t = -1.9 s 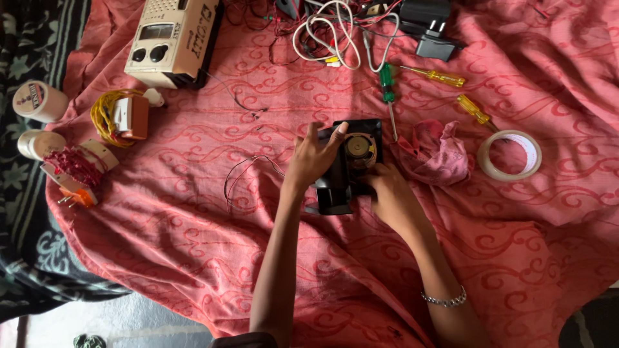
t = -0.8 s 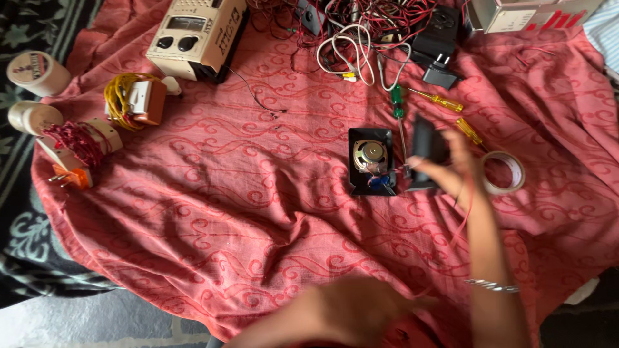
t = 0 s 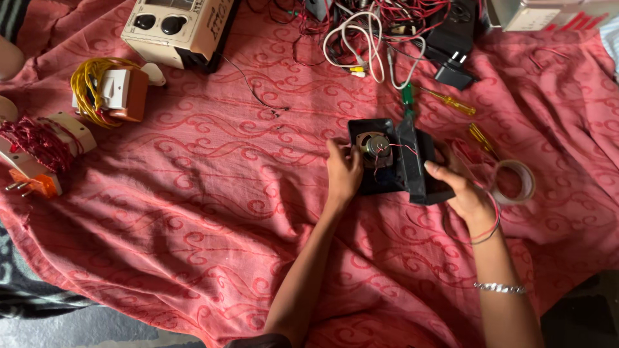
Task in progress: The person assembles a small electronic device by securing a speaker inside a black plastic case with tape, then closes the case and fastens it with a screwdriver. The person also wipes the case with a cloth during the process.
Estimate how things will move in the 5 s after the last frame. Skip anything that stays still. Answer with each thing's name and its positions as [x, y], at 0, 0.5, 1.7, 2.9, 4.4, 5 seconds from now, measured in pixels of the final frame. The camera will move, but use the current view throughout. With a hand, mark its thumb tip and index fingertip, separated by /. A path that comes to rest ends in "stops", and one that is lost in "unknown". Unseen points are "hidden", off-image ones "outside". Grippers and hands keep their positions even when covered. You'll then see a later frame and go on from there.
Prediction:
black plastic case back cover with stand: [422, 162] [426, 182] [406, 139] [350, 131] [335, 123] [206, 129]
black case front half with speaker: [374, 156] [356, 136] [357, 135] [342, 139] hidden hidden
left hand: [355, 149]/[345, 146] [375, 167]/[364, 133] [380, 162]/[379, 159] [338, 168]/[328, 147] [344, 127]/[326, 113] [211, 134]/[198, 128]
right hand: [429, 168]/[420, 145] [438, 182]/[422, 157] [405, 144]/[414, 120] [353, 150]/[361, 111] [367, 157]/[374, 129] [344, 218]/[346, 216]

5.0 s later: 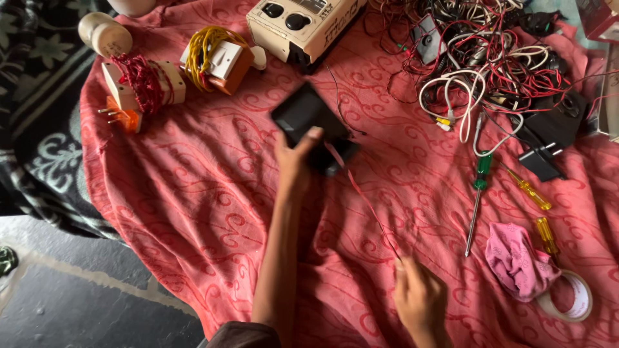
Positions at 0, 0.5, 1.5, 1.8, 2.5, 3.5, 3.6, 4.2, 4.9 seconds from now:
black plastic case back cover with stand: [311, 124] [297, 124] [353, 161] [398, 189] [403, 199] [411, 194] [412, 198] [408, 205] [406, 203]
left hand: [316, 131]/[302, 118] [297, 130]/[287, 119] [351, 171]/[350, 138] [400, 199]/[402, 167] [404, 208]/[408, 177] [415, 203]/[405, 142] [414, 216]/[419, 152] [391, 227]/[418, 171] [391, 226]/[414, 175]
right hand: [399, 261]/[401, 259] [402, 263]/[404, 262] [403, 152]/[404, 151] [446, 189]/[448, 182] [439, 181]/[441, 177] [445, 180]/[452, 170] [445, 182]/[451, 175] [439, 185]/[442, 176] [435, 186]/[435, 180]

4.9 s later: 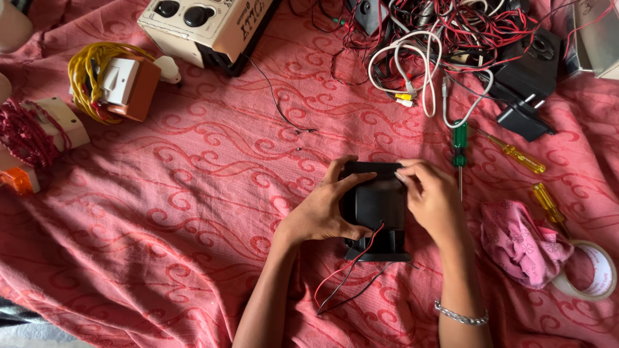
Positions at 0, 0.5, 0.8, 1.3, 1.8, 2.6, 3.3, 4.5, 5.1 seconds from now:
black plastic case back cover with stand: [377, 207] [377, 206] [376, 206] [376, 207] [383, 223] [385, 228] stops
green-handled screwdriver: [459, 159] [459, 159] [459, 159] [459, 159] [541, 175] [482, 175] [470, 177] [451, 157] [447, 148]
left hand: [365, 241]/[377, 173] [367, 240]/[377, 173] [366, 240]/[375, 174] [364, 239]/[377, 174] [369, 255]/[372, 186] [371, 261]/[375, 196] [371, 262]/[374, 195] [371, 260]/[373, 195] [373, 257]/[373, 194]
right hand: [406, 177]/[404, 171] [413, 187]/[395, 171] [412, 189]/[396, 171] [449, 188]/[463, 185] [481, 177]/[484, 176] [436, 175]/[444, 180] [425, 178]/[434, 183] [405, 171]/[414, 167] [403, 168]/[410, 171]

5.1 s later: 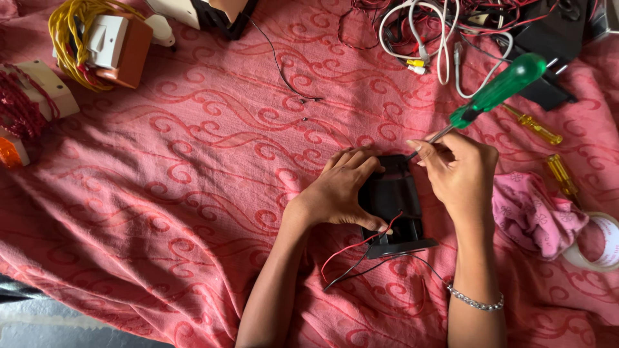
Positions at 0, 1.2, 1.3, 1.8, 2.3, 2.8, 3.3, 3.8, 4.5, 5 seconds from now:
black plastic case back cover with stand: [392, 203] [386, 200] [386, 198] [390, 210] [380, 217] stops
green-handled screwdriver: [467, 115] [479, 148] [471, 147] [485, 142] [453, 158] [432, 163] [429, 152] [418, 160] [425, 150] [419, 159]
left hand: [380, 232]/[381, 168] [399, 156]/[417, 149] [396, 157]/[416, 149] [393, 171]/[377, 146] [390, 244]/[386, 206] stops
right hand: [414, 139]/[422, 142] [445, 145]/[565, 95] [444, 149]/[553, 104] [464, 141]/[571, 113] [435, 154]/[526, 132] [414, 167]/[480, 139] [428, 150]/[487, 121] [450, 145]/[462, 138] [447, 123]/[483, 122] [447, 147]/[470, 134]

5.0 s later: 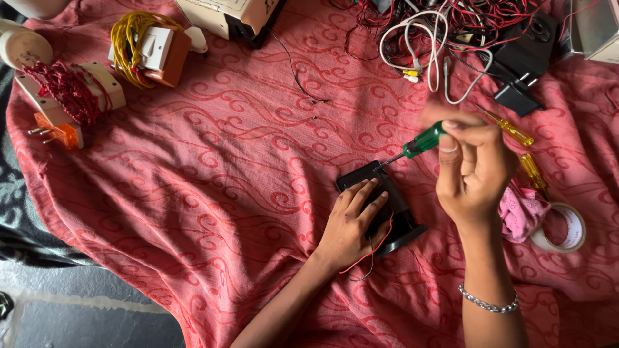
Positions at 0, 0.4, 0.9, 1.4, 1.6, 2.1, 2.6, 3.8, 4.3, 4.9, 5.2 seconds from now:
green-handled screwdriver: [413, 149] [416, 147] [413, 146] [419, 149] [421, 150] [421, 153] [419, 170] [408, 162] [429, 170] [403, 166] [407, 162]
right hand: [433, 137]/[452, 128] [437, 130]/[457, 127] [413, 128]/[447, 119] [421, 124]/[453, 123] [438, 137]/[457, 134] [437, 137]/[459, 135] [418, 155]/[421, 152] [426, 165]/[418, 148] [439, 184]/[429, 164] [445, 165]/[437, 152] [443, 170]/[447, 165]

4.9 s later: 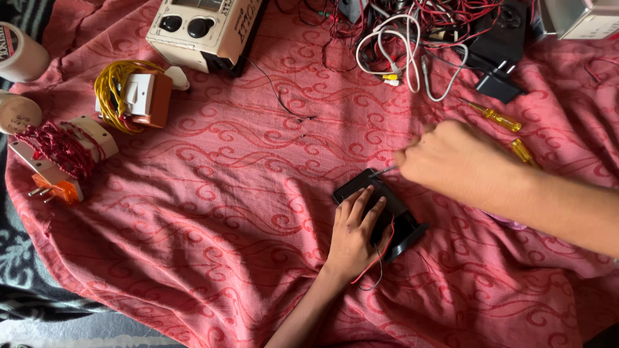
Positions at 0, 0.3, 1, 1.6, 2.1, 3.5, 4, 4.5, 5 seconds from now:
green-handled screwdriver: [393, 168] [396, 163] [382, 163] [393, 171] [379, 170] [380, 176] [391, 169] [427, 170] [420, 173]
left hand: [390, 228]/[384, 197] [389, 226]/[382, 196] [389, 226]/[381, 198] [387, 226]/[380, 198] [388, 229]/[381, 201] [385, 235]/[379, 205] [382, 238]/[376, 208] stops
right hand: [432, 161]/[423, 150] [432, 165]/[435, 160] [426, 153]/[422, 148] [413, 169]/[412, 161] [411, 161]/[415, 156] [406, 176]/[389, 153] [401, 183]/[402, 162] [436, 179]/[465, 157] [427, 181]/[453, 164]

